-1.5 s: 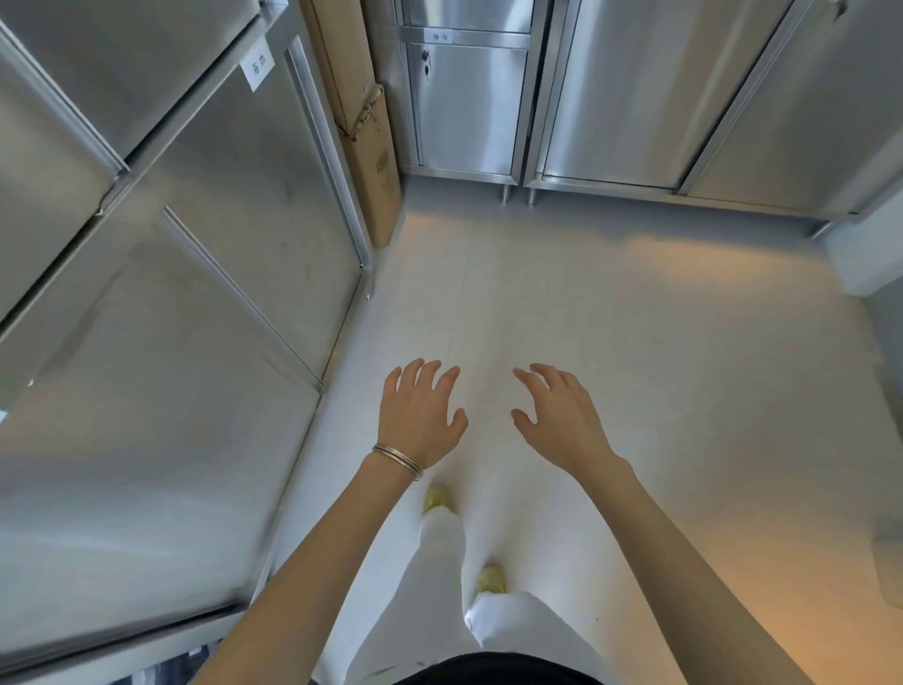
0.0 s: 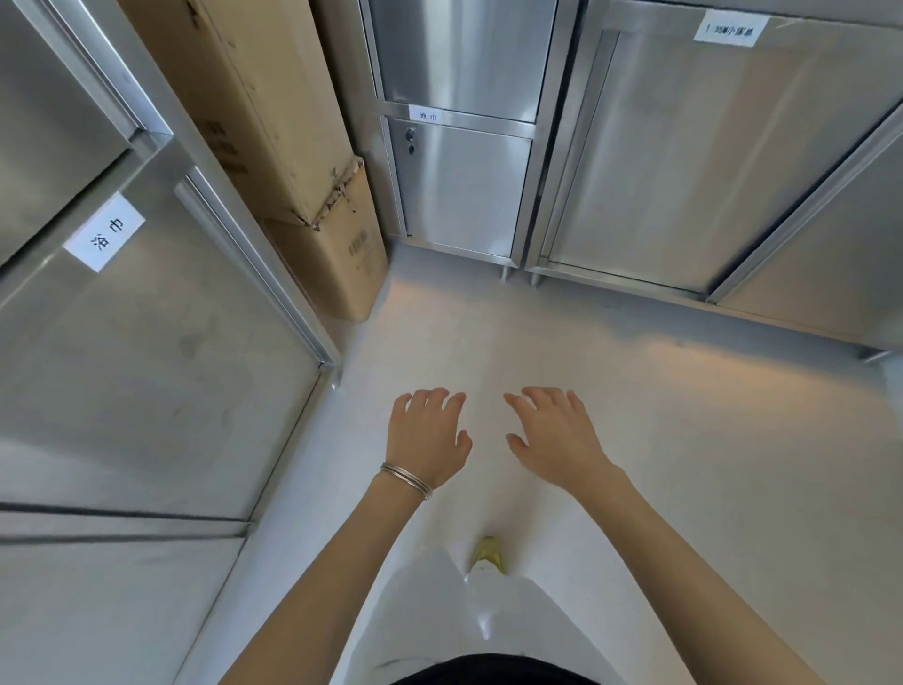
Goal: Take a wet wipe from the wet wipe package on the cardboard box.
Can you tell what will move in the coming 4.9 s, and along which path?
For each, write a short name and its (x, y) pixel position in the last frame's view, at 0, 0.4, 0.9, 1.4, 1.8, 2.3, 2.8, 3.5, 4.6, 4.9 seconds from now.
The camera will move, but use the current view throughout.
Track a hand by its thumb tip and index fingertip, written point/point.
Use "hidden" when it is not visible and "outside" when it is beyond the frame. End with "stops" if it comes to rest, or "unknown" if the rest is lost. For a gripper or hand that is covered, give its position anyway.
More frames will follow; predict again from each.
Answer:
left hand: (462, 422)/(460, 384) (453, 350)/(447, 326) (418, 196)/(411, 175) (402, 136)/(393, 128) (365, 66)/(353, 60) outside outside outside outside outside
right hand: (507, 428)/(507, 385) (491, 354)/(485, 324) (450, 192)/(447, 167) (433, 133)/(423, 117) (398, 56)/(383, 41) outside outside outside outside outside

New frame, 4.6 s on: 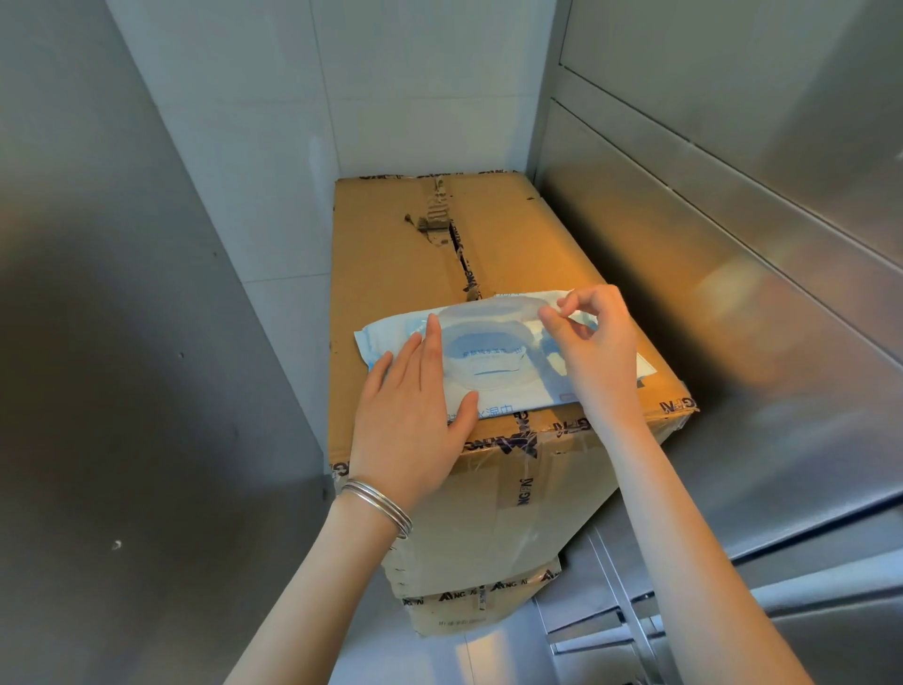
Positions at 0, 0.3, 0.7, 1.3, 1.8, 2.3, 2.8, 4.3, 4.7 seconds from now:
white wet wipe: hidden hidden hidden hidden hidden hidden (475, 360) (593, 298) (572, 311)
left hand: (474, 383)/(430, 307) (472, 385)/(463, 325) (458, 378)/(481, 354) (491, 371)/(458, 373) (484, 374)/(458, 335) (475, 375)/(460, 341) (474, 376)/(457, 345) (506, 377)/(511, 342) (503, 379)/(510, 348)
right hand: (543, 305)/(561, 310) (522, 322)/(516, 284) (534, 343)/(513, 335) (514, 355)/(504, 355) (492, 315)/(491, 318) (492, 325)/(490, 321) (478, 356)/(480, 353) (634, 288)/(639, 292) (582, 317)/(589, 321)

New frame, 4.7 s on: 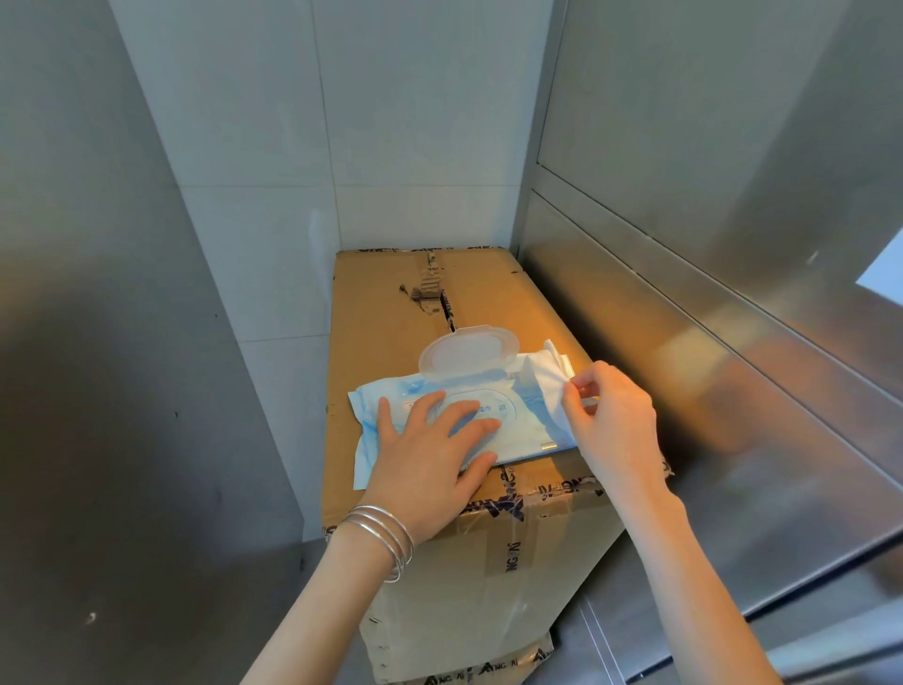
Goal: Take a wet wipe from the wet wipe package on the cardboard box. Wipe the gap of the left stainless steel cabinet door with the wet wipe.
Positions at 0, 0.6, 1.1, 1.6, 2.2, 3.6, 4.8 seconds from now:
light blue wet wipe package: (471, 414) (482, 406) (474, 405) (472, 355) (478, 363) stops
white wet wipe: (553, 379) (587, 359) (530, 396) (531, 367) (503, 522) outside outside
left hand: (491, 443)/(497, 412) (498, 440)/(499, 382) (485, 438)/(500, 408) (480, 390)/(491, 362) (465, 518)/(463, 449) outside outside
right hand: (562, 384)/(569, 388) (598, 358)/(601, 359) (536, 394)/(541, 394) (548, 356)/(553, 355) (498, 487)/(503, 496) outside outside

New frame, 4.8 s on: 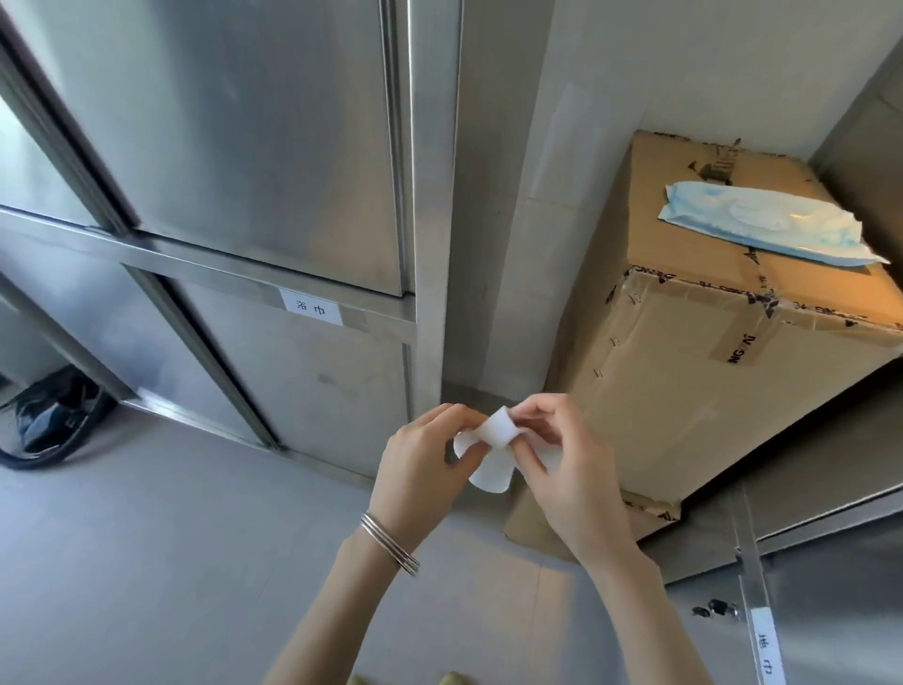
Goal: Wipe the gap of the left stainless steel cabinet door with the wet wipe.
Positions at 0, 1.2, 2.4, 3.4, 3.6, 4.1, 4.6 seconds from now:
white wet wipe: (499, 449) (39, 389) outside outside outside outside outside
left hand: (487, 442)/(483, 424) outside outside outside outside outside outside
right hand: (508, 431)/(514, 416) (64, 391)/(26, 375) outside outside outside outside outside

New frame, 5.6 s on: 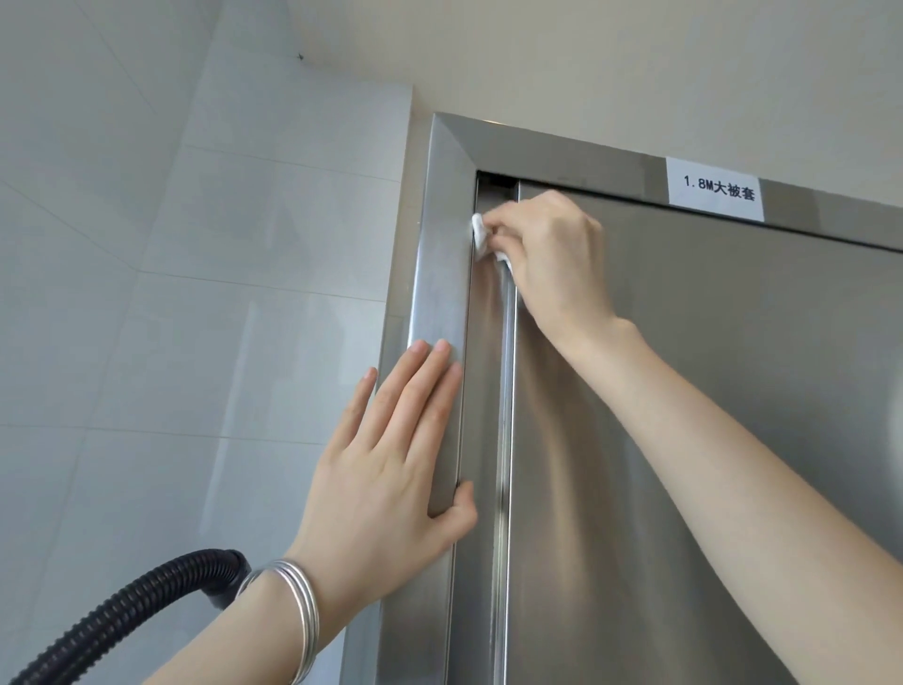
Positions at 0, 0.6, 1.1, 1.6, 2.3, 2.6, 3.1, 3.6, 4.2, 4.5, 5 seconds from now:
white wet wipe: (485, 240) (493, 278) (492, 327) (489, 410) outside outside outside outside outside outside outside
left hand: (459, 477)/(450, 364) (461, 487)/(449, 375) (452, 519)/(444, 406) (449, 533)/(442, 421) (423, 645)/(455, 604) outside/(445, 665) outside outside outside outside outside
right hand: (504, 235)/(489, 232) (496, 256)/(487, 271) (486, 301)/(490, 308) (487, 394)/(482, 392) outside outside outside outside outside outside outside

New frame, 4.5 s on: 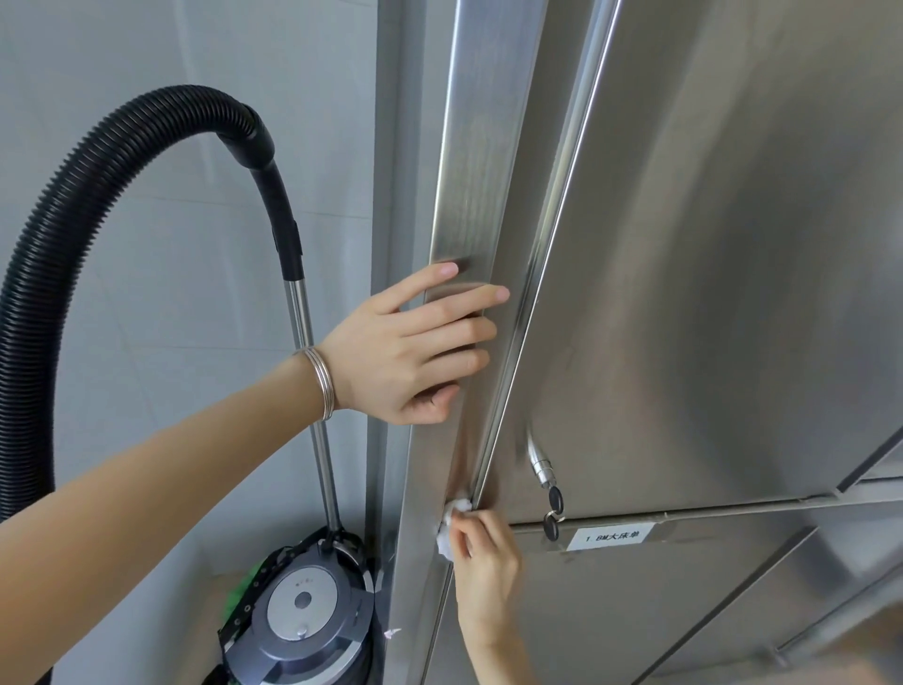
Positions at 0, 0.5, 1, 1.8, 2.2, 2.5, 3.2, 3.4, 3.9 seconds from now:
white wet wipe: (453, 525) (453, 534) (756, 538) outside outside outside outside outside outside
left hand: (455, 364)/(467, 349) (460, 368)/(470, 353) (664, 418)/(679, 406) outside outside outside outside outside outside
right hand: (462, 524)/(458, 535) (466, 533)/(463, 537) (756, 532)/(769, 534) outside outside outside outside outside outside

